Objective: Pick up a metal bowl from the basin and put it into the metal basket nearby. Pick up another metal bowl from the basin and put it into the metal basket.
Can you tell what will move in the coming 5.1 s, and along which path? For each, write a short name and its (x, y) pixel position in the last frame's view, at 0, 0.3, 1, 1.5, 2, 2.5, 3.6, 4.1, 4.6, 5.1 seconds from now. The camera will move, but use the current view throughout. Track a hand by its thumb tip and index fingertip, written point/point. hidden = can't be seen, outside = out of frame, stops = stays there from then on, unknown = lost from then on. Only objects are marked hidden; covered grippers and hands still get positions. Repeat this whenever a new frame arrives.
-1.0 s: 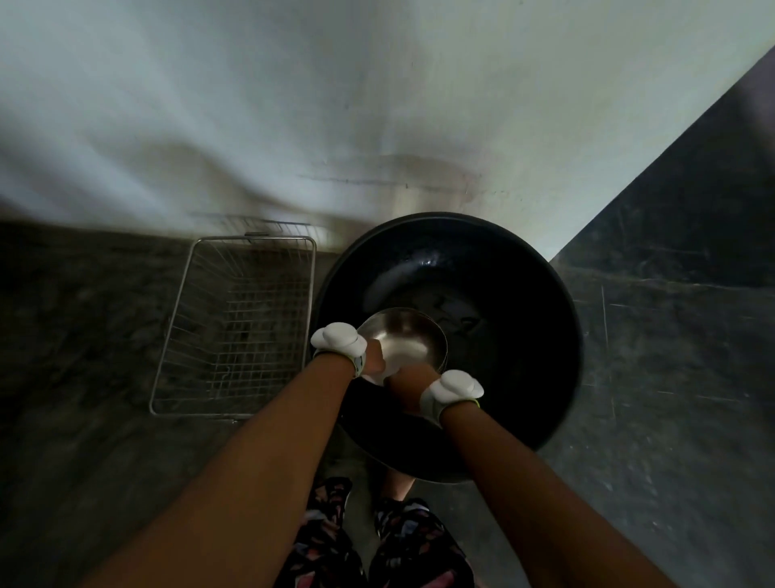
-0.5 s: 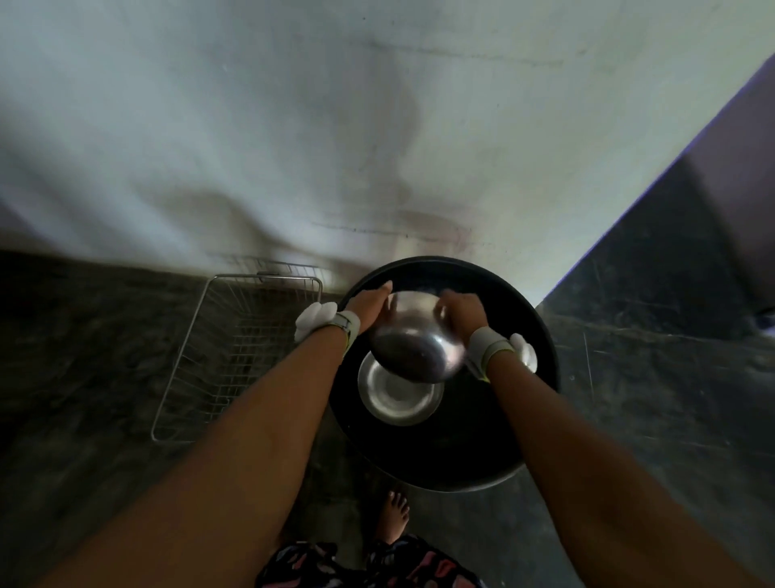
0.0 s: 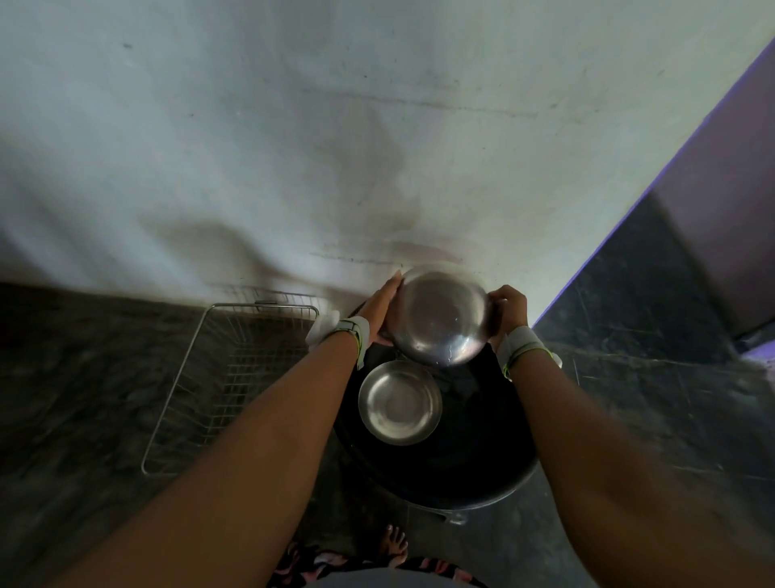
round steel bowl: (440, 315) (389, 307) (180, 333) (226, 403) (238, 431) stops
round steel bowl: (400, 402) (400, 402) (400, 402) hidden hidden hidden (400, 399) (403, 371) (429, 331) (440, 326)
left hand: (402, 271)/(408, 294) (359, 268)/(353, 293) (153, 317)/(150, 329) (217, 395)/(206, 396) (232, 425)/(216, 423) (223, 387)/(221, 381) (385, 387)/(357, 378) (376, 353)/(365, 371) (390, 284)/(397, 313) (414, 273)/(407, 303)
right hand: (483, 301)/(491, 307) (433, 287)/(434, 294) (207, 307)/(212, 321) (248, 386)/(248, 393) (247, 423)/(262, 422) (226, 391)/(235, 391) (424, 469)/(424, 459) (402, 389)/(410, 387) (473, 321)/(475, 325) (472, 296)/(458, 315)

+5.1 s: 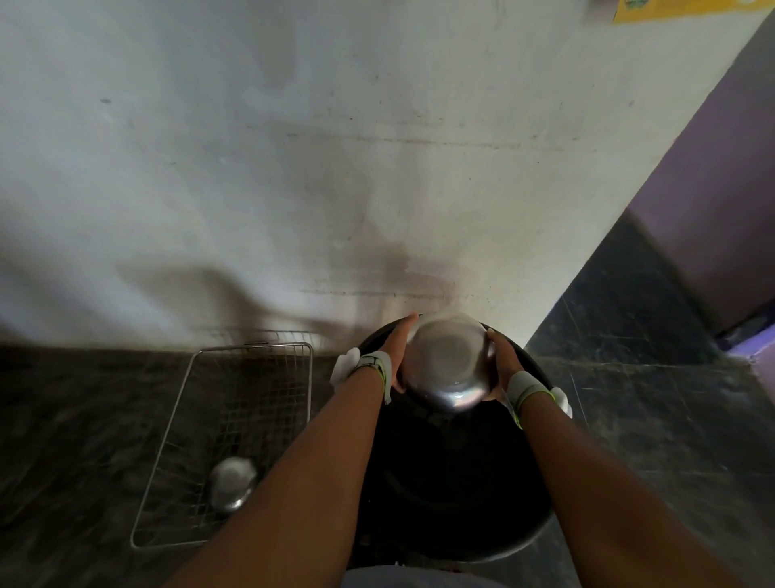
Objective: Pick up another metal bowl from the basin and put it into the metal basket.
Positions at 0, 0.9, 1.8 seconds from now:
round steel bowl: (449, 361) (211, 349) (264, 426)
left hand: (420, 311)/(413, 340) (171, 323)/(176, 343) (254, 429)/(245, 424)
right hand: (480, 329)/(466, 348) (221, 324)/(229, 335) (268, 423)/(281, 419)

